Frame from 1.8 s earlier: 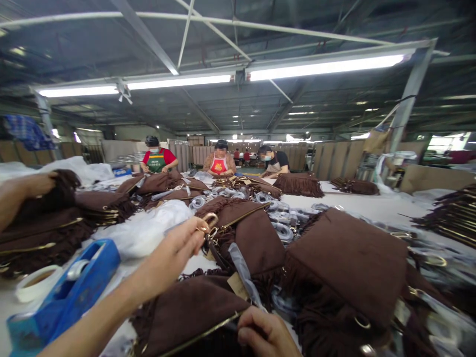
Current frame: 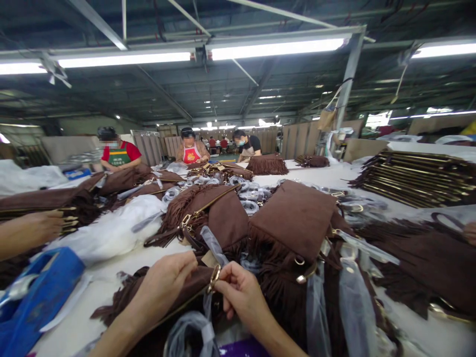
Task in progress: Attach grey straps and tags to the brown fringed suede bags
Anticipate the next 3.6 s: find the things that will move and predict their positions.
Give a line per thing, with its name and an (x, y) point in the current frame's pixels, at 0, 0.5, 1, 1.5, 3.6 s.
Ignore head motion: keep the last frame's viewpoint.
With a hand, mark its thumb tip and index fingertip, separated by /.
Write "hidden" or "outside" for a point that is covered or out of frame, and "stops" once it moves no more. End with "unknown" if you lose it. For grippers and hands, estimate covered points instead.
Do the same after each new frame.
brown fringed suede bag: (160, 300) (160, 300) (160, 300) (160, 300) (176, 293)
coiled grey plastic-wrapped strap with gold clasp: (192, 335) (194, 322) (201, 313) (202, 315) hidden
left hand: (198, 264)/(188, 281) (214, 263)/(210, 272) (218, 273)/(215, 283) (218, 273)/(215, 284) (157, 277)/(164, 282)
right hand: (212, 282)/(219, 284) (225, 267)/(226, 268) (224, 268)/(224, 274) (219, 271)/(221, 278) unknown

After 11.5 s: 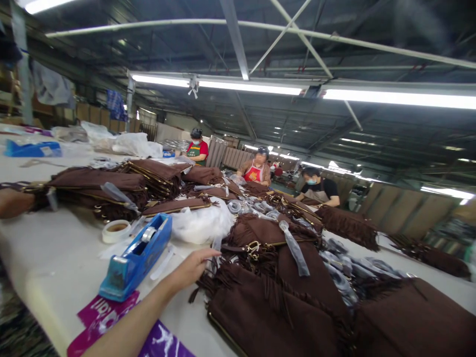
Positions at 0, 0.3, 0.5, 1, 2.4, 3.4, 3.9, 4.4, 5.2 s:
brown fringed suede bag: (264, 322) (252, 303) (252, 303) (252, 303) (252, 303) (279, 324) (277, 322) (279, 326) (281, 323)
left hand: (204, 268)/(221, 260) (187, 260)/(190, 264) (189, 250)/(190, 257) (189, 251)/(190, 257) outside (254, 288)/(248, 293) (244, 286)/(245, 281) (243, 287)/(245, 282) (239, 289)/(243, 284)

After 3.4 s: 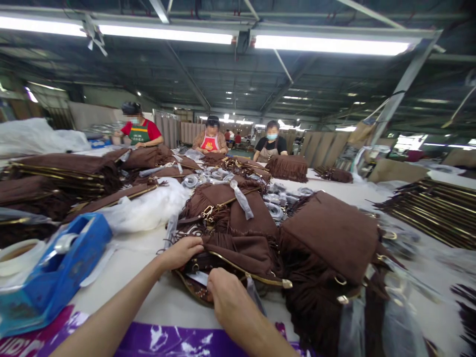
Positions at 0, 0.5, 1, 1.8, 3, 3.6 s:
left hand: (204, 248)/(200, 255) (196, 251)/(197, 246) (196, 252)/(197, 247) (193, 254)/(196, 249) (179, 274)/(195, 272) (182, 265)/(188, 274)
right hand: (215, 284)/(209, 294) (206, 277)/(203, 292) (204, 274)/(202, 289) (203, 271)/(195, 274) (206, 276)/(195, 277) (202, 274)/(198, 275)

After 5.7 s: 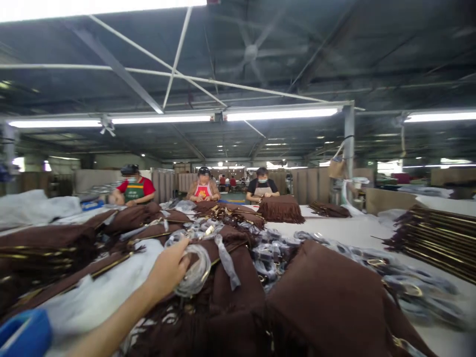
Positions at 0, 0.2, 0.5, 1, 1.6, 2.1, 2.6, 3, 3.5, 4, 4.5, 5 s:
brown fringed suede bag: (205, 337) outside outside outside outside outside outside outside outside outside outside outside
coiled grey plastic-wrapped strap with gold clasp: (192, 270) (138, 340) outside outside outside outside outside outside outside outside outside outside
left hand: (186, 254)/(191, 250) (135, 322)/(144, 315) (132, 335)/(129, 344) (140, 348)/(145, 349) outside (160, 356)/outside (151, 348)/outside outside outside outside outside outside

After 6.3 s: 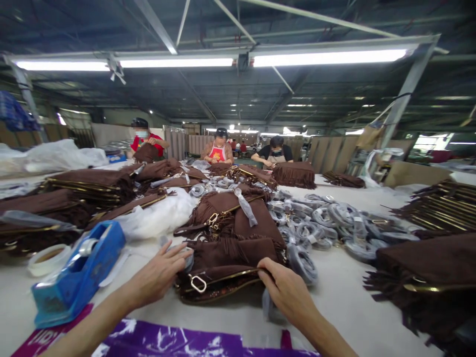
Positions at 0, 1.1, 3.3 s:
brown fringed suede bag: (229, 268) (229, 267) (250, 268)
coiled grey plastic-wrapped strap with gold clasp: (182, 260) hidden (227, 274)
left hand: (167, 274)/(188, 271) (225, 294)/(231, 276) (217, 287)/(228, 264)
right hand: (261, 271)/(259, 276) (244, 274)/(248, 285) (264, 240)/(260, 243)

